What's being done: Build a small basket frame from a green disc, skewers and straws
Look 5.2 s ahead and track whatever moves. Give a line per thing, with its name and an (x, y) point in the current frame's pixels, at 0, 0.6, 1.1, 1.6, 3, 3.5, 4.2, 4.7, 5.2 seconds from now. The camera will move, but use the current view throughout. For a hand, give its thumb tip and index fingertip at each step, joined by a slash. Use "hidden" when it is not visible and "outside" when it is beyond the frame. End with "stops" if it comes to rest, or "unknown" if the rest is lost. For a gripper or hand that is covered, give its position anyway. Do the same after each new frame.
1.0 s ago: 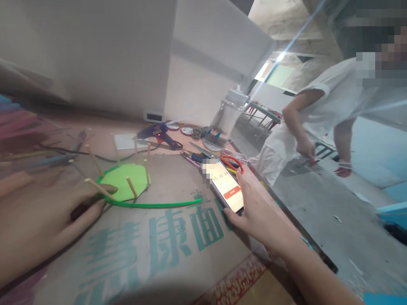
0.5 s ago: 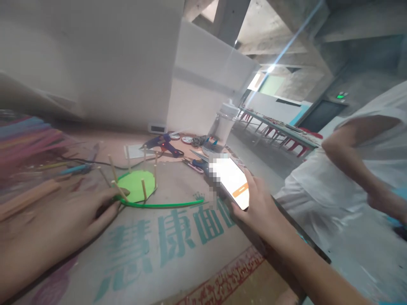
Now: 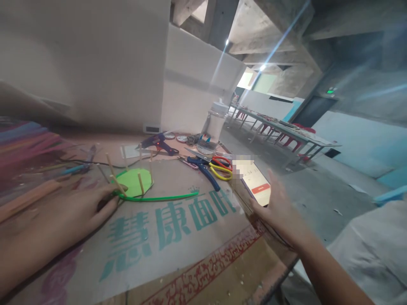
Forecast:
blue hot glue gun: (158, 142) (158, 142) (158, 142) (157, 141) (180, 192) (177, 195) (174, 194) stops
green straw: (156, 199) (157, 198) (148, 198) (161, 198) (145, 197) (143, 198) stops
right hand: (250, 196)/(266, 171) (247, 190)/(260, 171) (167, 191)/(167, 188) (168, 147)/(169, 138) (171, 205)/(175, 196) (169, 205)/(178, 196) stops

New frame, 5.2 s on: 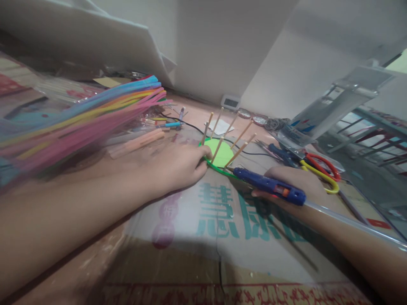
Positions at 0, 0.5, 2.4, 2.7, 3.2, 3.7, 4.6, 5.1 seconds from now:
blue hot glue gun: (270, 186) (269, 186) (235, 107) (236, 117) (241, 117) stops
green straw: (222, 173) (222, 172) (242, 181) (241, 180) (242, 181) (227, 171) (224, 169) (224, 168)
right hand: (253, 192)/(265, 189) (253, 193)/(266, 189) (231, 109)/(230, 118) (234, 122)/(237, 123) (253, 155)/(252, 150) (243, 175)/(239, 175) (237, 164)/(238, 166) (235, 160)/(231, 159)

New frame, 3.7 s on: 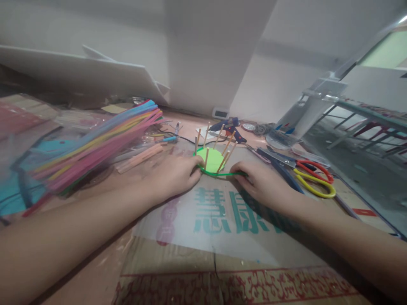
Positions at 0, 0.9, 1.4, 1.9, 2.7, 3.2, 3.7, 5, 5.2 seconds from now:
left hand: (198, 171)/(201, 168) (199, 172)/(200, 168) (199, 171)/(201, 167) (201, 176)/(201, 171) (206, 176)/(207, 170) stops
right hand: (233, 178)/(230, 178) (228, 168)/(229, 171) (226, 166)/(223, 165) (226, 172)/(222, 173) (224, 175)/(223, 171) (226, 174)/(224, 169) (225, 174)/(221, 169) stops

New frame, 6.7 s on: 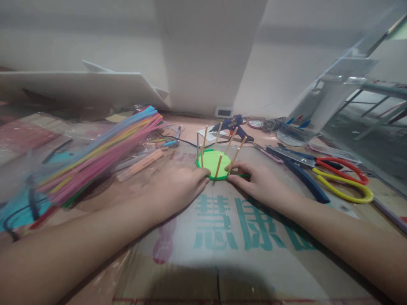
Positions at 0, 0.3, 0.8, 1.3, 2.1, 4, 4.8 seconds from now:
left hand: (206, 180)/(205, 177) (205, 181)/(208, 178) (207, 181)/(209, 180) (209, 180)/(211, 180) (210, 191)/(212, 187) (184, 152)/(180, 169) (200, 181)/(199, 181)
right hand: (229, 176)/(224, 172) (230, 175)/(224, 172) (229, 177)/(224, 174) (229, 176)/(223, 173) (228, 176)/(224, 173) (228, 176)/(224, 172) (237, 170)/(231, 170)

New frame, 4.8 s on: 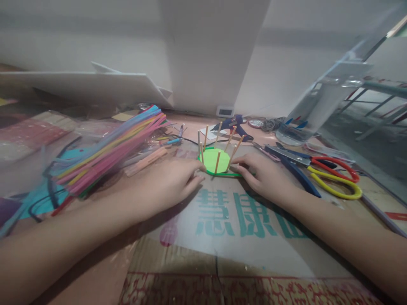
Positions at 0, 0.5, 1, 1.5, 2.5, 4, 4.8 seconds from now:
blue hot glue gun: (232, 125) (232, 125) (232, 125) (232, 124) hidden (268, 192) (269, 192)
green straw: (224, 175) (227, 181) (236, 189) (235, 189) (235, 188) (223, 185) (224, 185)
right hand: (236, 168)/(230, 167) (232, 173)/(223, 177) (261, 142)/(256, 139) (232, 134)/(234, 132) unknown

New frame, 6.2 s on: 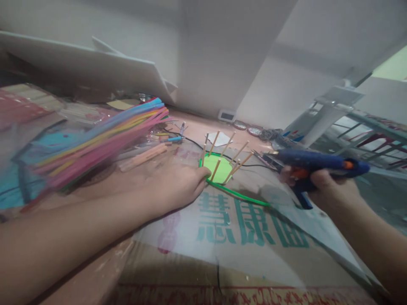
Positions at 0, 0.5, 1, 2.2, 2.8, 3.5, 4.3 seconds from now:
blue hot glue gun: (318, 165) (241, 119) (233, 129) stops
green straw: (235, 195) (236, 195) (236, 195) (223, 183) (222, 184) (224, 181) (224, 181)
left hand: (203, 180)/(206, 178) (203, 180)/(207, 176) (203, 181)/(207, 176) (203, 180)/(205, 178) (202, 179)/(205, 176) (216, 185)/(209, 189) (215, 180)/(212, 183)
right hand: (307, 169)/(290, 169) (234, 125)/(237, 125) (243, 138)/(248, 131) (235, 177)/(234, 172) (232, 175)/(229, 173) (232, 178)/(228, 175) (231, 178)/(228, 176)

